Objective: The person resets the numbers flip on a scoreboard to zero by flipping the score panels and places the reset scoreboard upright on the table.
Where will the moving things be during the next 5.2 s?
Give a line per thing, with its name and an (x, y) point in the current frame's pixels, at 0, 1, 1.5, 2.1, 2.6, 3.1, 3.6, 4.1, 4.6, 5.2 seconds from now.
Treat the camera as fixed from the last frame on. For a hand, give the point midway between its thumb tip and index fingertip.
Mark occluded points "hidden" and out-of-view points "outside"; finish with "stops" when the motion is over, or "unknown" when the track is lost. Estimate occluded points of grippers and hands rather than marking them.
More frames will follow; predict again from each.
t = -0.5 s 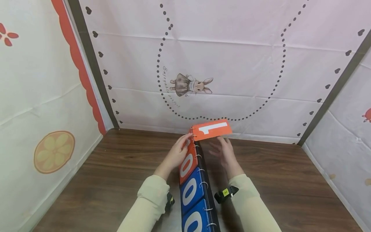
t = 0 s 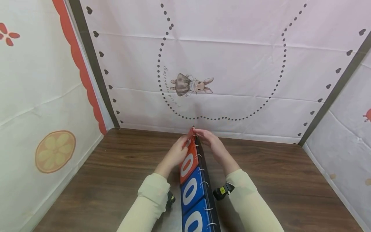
flip scoreboard with red and blue number cards: (194, 182) (194, 182) (194, 182) (194, 182) (194, 182) (194, 182) (194, 177) (193, 176) (199, 169) hidden
red number flip card: (191, 133) (174, 132) (176, 139) (185, 144) (186, 145) (186, 145) (185, 145) (170, 149) (164, 156) hidden
left hand: (183, 139) (166, 131) (156, 140) (169, 152) (165, 140) (189, 121) (190, 128) (169, 126) (159, 131) unknown
right hand: (191, 131) (187, 138) (188, 138) (188, 139) (194, 138) (201, 209) (202, 221) (229, 199) (245, 162) unknown

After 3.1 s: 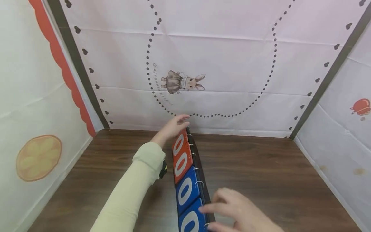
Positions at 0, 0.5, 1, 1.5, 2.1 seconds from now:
flip scoreboard with red and blue number cards: (189, 180) (188, 177) (188, 176) (193, 168) hidden
red number flip card: (179, 144) (179, 145) (162, 150) (157, 156) hidden
left hand: (181, 120) (183, 126) (161, 125) (151, 131) unknown
right hand: (197, 211) (198, 223) (224, 198) (239, 159) unknown

